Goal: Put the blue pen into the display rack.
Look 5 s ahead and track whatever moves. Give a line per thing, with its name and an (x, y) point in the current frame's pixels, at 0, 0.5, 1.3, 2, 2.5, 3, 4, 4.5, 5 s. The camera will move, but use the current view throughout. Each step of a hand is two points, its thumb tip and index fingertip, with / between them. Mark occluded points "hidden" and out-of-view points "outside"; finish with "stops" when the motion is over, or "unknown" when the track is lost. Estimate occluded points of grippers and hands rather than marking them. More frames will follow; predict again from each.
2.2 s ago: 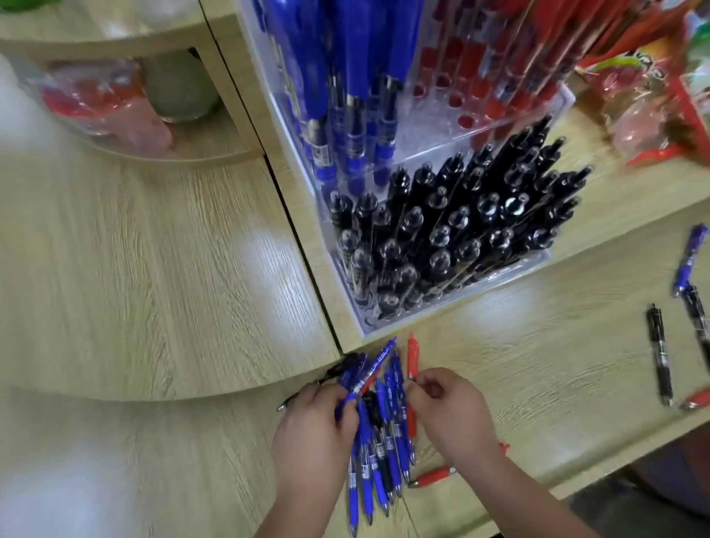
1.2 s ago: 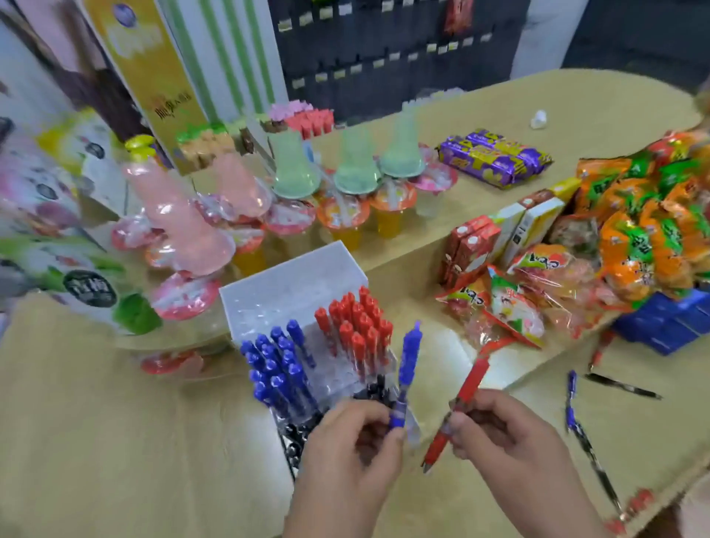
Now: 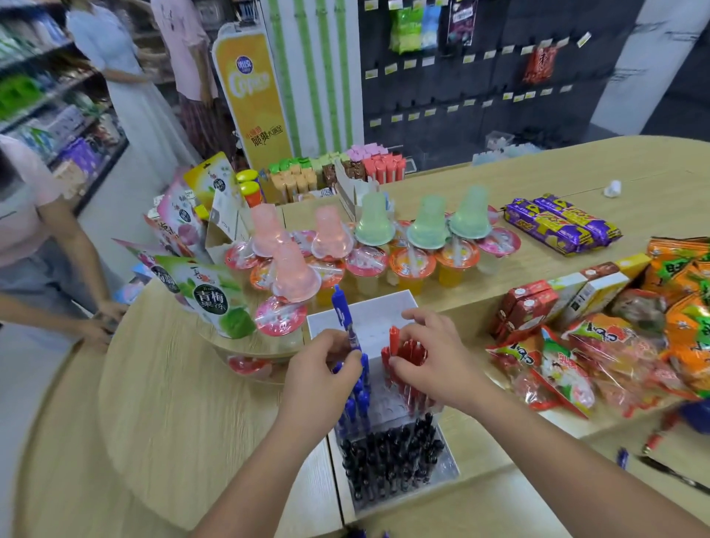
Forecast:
blue click pen: (347, 325) (383, 315) (353, 326) (356, 327) (355, 326) (355, 325) (362, 331) (370, 333) (367, 362)
red click pen: (394, 353) (391, 363) (399, 359) (419, 353) (421, 357) hidden hidden hidden hidden
left hand: (356, 351)/(360, 344) (386, 343)/(390, 338) (357, 351)/(363, 347) (358, 349)/(364, 345) (357, 350)/(365, 345) (357, 349)/(365, 344) (364, 351)/(369, 345) (366, 355)/(374, 351) (345, 367)/(350, 355)
right hand: (391, 358)/(397, 355) (391, 346)/(391, 344) (386, 355)/(401, 346) (399, 352)/(398, 344) (414, 357)/(403, 354) (403, 354)/(404, 354) (380, 357)/(388, 356) (367, 327)/(363, 318) (363, 357)/(366, 350)

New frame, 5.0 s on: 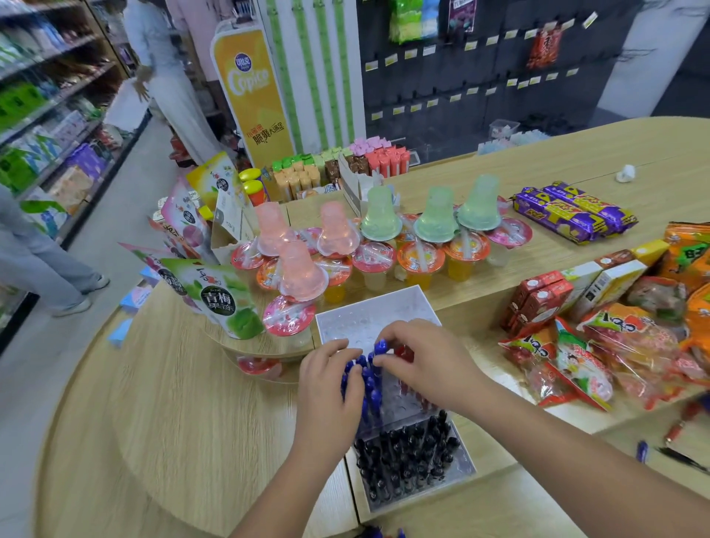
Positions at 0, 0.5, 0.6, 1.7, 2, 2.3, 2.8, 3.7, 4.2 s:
blue click pen: hidden hidden hidden outside outside outside outside (389, 361) (383, 377)
blue click pen: hidden hidden hidden hidden outside outside outside (340, 357) (363, 360)
left hand: (356, 366)/(361, 353) (356, 365)/(363, 355) (356, 366)/(362, 355) outside outside outside outside (346, 368)/(346, 359) (366, 360)/(365, 352)
right hand: (374, 355)/(377, 348) (375, 371)/(376, 360) (375, 368)/(376, 359) outside outside outside/(413, 528) outside/(430, 537) (385, 359)/(388, 355) (380, 365)/(385, 360)

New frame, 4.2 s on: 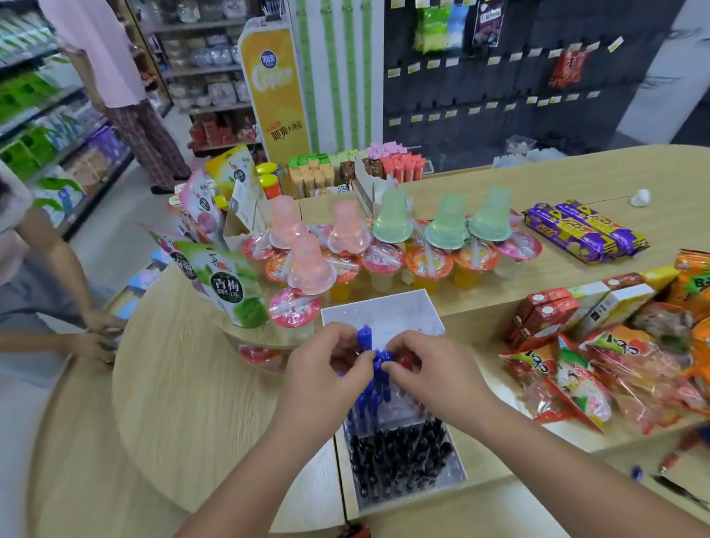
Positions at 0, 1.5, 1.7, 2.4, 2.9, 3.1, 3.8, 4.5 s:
blue click pen: (366, 355) (389, 395) (388, 401) hidden hidden hidden hidden hidden
blue click pen: hidden hidden hidden outside outside outside outside (419, 350)
blue click pen: hidden hidden hidden hidden outside outside outside (365, 364)
left hand: (369, 356)/(369, 348) (367, 386)/(364, 353) (368, 388)/(361, 352) (298, 479)/(294, 449) outside outside outside/(347, 536) (371, 375)/(379, 368)
right hand: (382, 363)/(387, 359) (389, 383)/(388, 377) (386, 390)/(400, 393) (444, 499)/(438, 494) outside outside outside (423, 336)/(426, 333)

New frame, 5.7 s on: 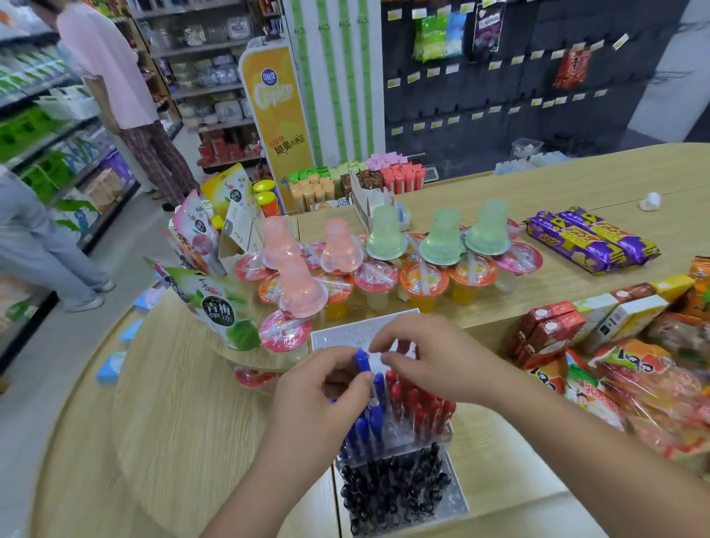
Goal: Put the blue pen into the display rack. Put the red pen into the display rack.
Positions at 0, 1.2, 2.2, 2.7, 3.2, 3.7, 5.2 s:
blue click pen: (365, 375) (381, 383) (382, 391) (377, 393) hidden hidden hidden
left hand: (368, 377)/(376, 368) (357, 404)/(357, 374) (356, 408)/(355, 374) (336, 420)/(337, 384) outside/(277, 522) outside outside
right hand: (382, 357)/(370, 352) (376, 374)/(377, 370) (383, 376)/(385, 373) (373, 389)/(381, 389) (385, 532)/(379, 522) outside outside

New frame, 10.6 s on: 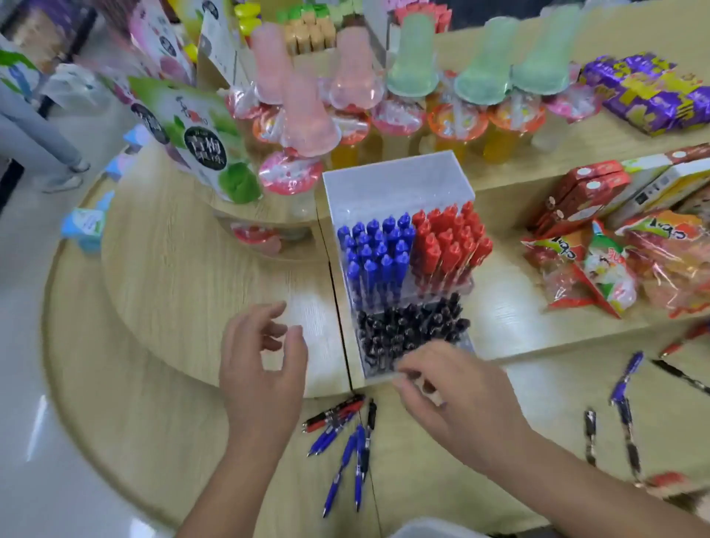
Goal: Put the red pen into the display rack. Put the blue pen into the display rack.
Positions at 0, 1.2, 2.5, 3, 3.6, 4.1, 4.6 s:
blue click pen: (359, 468) (372, 434) (415, 225) hidden hidden hidden hidden
blue click pen: (339, 475) (325, 426) (397, 216) (423, 220) (443, 225) (438, 236) (440, 217)
left hand: (295, 330)/(291, 308) (334, 444)/(335, 423) (399, 245)/(409, 237) (416, 246)/(435, 239) (398, 256)/(403, 241) (399, 254)/(402, 239) (435, 246)/(430, 237)
right hand: (396, 378)/(397, 375) (367, 448)/(370, 442) (419, 226)/(413, 218) (422, 231)/(413, 223) (435, 228)/(432, 221) (432, 235)/(433, 234) (433, 223)/(434, 219)

